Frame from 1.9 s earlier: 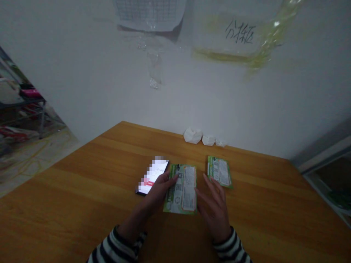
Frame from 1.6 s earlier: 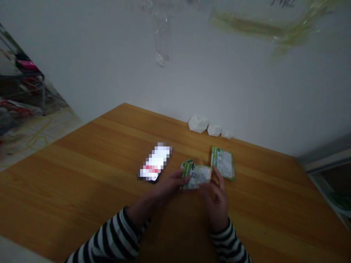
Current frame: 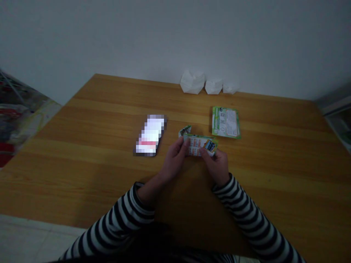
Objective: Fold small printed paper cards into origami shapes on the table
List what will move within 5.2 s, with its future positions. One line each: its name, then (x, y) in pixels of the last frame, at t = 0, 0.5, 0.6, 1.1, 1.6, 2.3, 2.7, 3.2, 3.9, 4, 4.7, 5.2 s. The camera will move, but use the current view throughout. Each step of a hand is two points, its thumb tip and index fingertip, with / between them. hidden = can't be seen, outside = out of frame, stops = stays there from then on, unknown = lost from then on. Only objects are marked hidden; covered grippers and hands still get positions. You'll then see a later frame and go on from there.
green and white printed paper card: (200, 145) (201, 145) (200, 145) (200, 145) (198, 144) (198, 148) (194, 146) (192, 144) (193, 141) (190, 144) (196, 143) (199, 145)
left hand: (191, 140)/(195, 142) (191, 140)/(195, 142) (191, 140)/(195, 142) (191, 142)/(195, 143) (187, 139)/(192, 142) (190, 142)/(193, 144) (186, 138)/(191, 133) (201, 151)/(202, 149) (189, 140)/(195, 144) (188, 140)/(193, 143) (195, 147)/(200, 144) (195, 145)/(202, 147)
right hand: (200, 149)/(197, 147) (201, 148)/(198, 147) (201, 148)/(198, 147) (201, 148)/(198, 149) (206, 145)/(212, 137) (194, 153)/(197, 147) (198, 151)/(199, 140) (200, 149)/(201, 141) (201, 152)/(209, 132) (207, 149)/(206, 131) (203, 149)/(204, 154) (202, 147)/(208, 158)

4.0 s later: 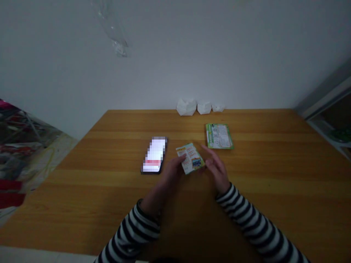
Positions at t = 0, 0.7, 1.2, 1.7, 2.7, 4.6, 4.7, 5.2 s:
green and white printed paper card: (190, 159) (195, 156) (198, 158) (197, 159) (194, 159) (194, 156) (194, 156) (202, 160)
left hand: (188, 155)/(193, 157) (194, 160)/(199, 157) (194, 158)/(201, 159) (193, 157)/(200, 159) (189, 153)/(198, 159) unknown
right hand: (204, 161)/(203, 145) (202, 161)/(203, 166) (200, 159)/(208, 169) (200, 160)/(208, 170) (199, 157)/(202, 163) (194, 161)/(194, 148) (195, 161)/(196, 148) (207, 152)/(208, 146)

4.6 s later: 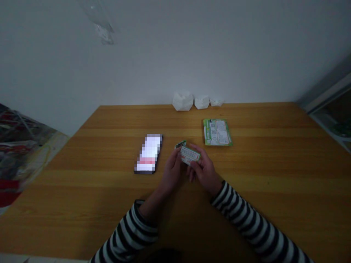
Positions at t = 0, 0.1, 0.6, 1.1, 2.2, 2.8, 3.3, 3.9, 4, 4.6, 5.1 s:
green and white printed paper card: (190, 155) (190, 154) (198, 158) (194, 156) (190, 164) (196, 164) (187, 160) (190, 167) (188, 167) (190, 167) (190, 162)
right hand: (190, 160)/(191, 146) (191, 159)/(192, 146) (204, 150)/(205, 144) (202, 152)/(198, 145) (195, 162)/(204, 171) (199, 153)/(194, 155) (195, 165)/(189, 148) (195, 167)/(191, 166) (194, 168)/(190, 167) (192, 164)/(192, 167) (196, 161)/(198, 163)

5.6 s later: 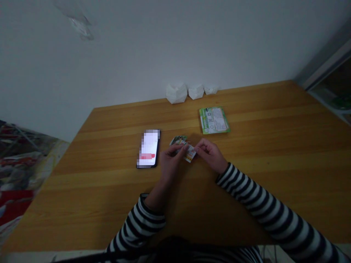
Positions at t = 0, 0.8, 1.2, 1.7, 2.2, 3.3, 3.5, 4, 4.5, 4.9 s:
left hand: (189, 147)/(188, 146) (189, 147)/(185, 149) (188, 146)/(184, 150) (188, 147)/(178, 136) (192, 149)/(185, 138) (187, 146)/(184, 148) (185, 146)/(183, 148) (180, 143)/(189, 140) (191, 150)/(195, 145) (192, 151)/(196, 141)
right hand: (195, 148)/(197, 150) (195, 147)/(194, 157) (196, 148)/(195, 158) (196, 147)/(198, 159) (194, 148)/(198, 158) (184, 156)/(190, 165) (185, 156)/(187, 158) (197, 151)/(192, 149) (190, 159)/(189, 160) (195, 153)/(195, 155)

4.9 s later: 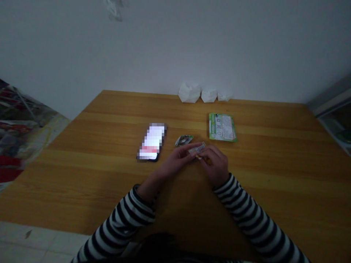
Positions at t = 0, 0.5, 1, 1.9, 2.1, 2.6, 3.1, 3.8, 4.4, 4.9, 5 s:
green and white printed paper card: (197, 150) (198, 152) (199, 152) (200, 150) (199, 148) (201, 149) (195, 150) (189, 152) (199, 151) (200, 148) (202, 147)
left hand: (198, 154)/(203, 145) (196, 152)/(201, 146) (196, 149)/(202, 146) (195, 147)/(200, 144) (194, 146)/(198, 143) (195, 147)/(198, 144) (188, 143)/(190, 137) (191, 146)/(189, 140) (198, 153)/(198, 151) (196, 152)/(193, 152) (197, 151)/(192, 151)
right hand: (198, 156)/(198, 158) (200, 150)/(199, 155) (201, 149)/(200, 153) (203, 147)/(208, 142) (200, 148)/(200, 151) (197, 149)/(196, 155) (195, 153)/(192, 153) (200, 155)/(195, 144) (203, 151)/(202, 151) (202, 154)/(203, 154) (202, 153)/(203, 154)

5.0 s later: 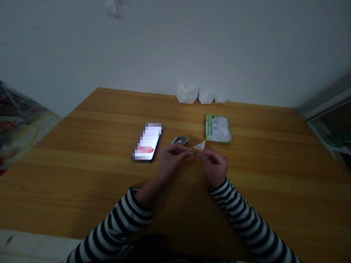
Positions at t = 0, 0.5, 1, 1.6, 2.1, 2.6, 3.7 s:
green and white printed paper card: (198, 148) (195, 148) (196, 148) (193, 151) (194, 150) (194, 165) (196, 151)
left hand: (193, 152)/(189, 152) (193, 149)/(188, 153) (194, 149)/(187, 153) (197, 152)/(193, 164) (196, 153)/(192, 166) (198, 156)/(196, 162) (193, 155)/(194, 149)
right hand: (198, 154)/(199, 155) (198, 149)/(198, 152) (198, 148)/(201, 143) (197, 150)/(199, 139) (198, 150)/(199, 139) (195, 158)/(191, 148) (198, 154)/(198, 152)

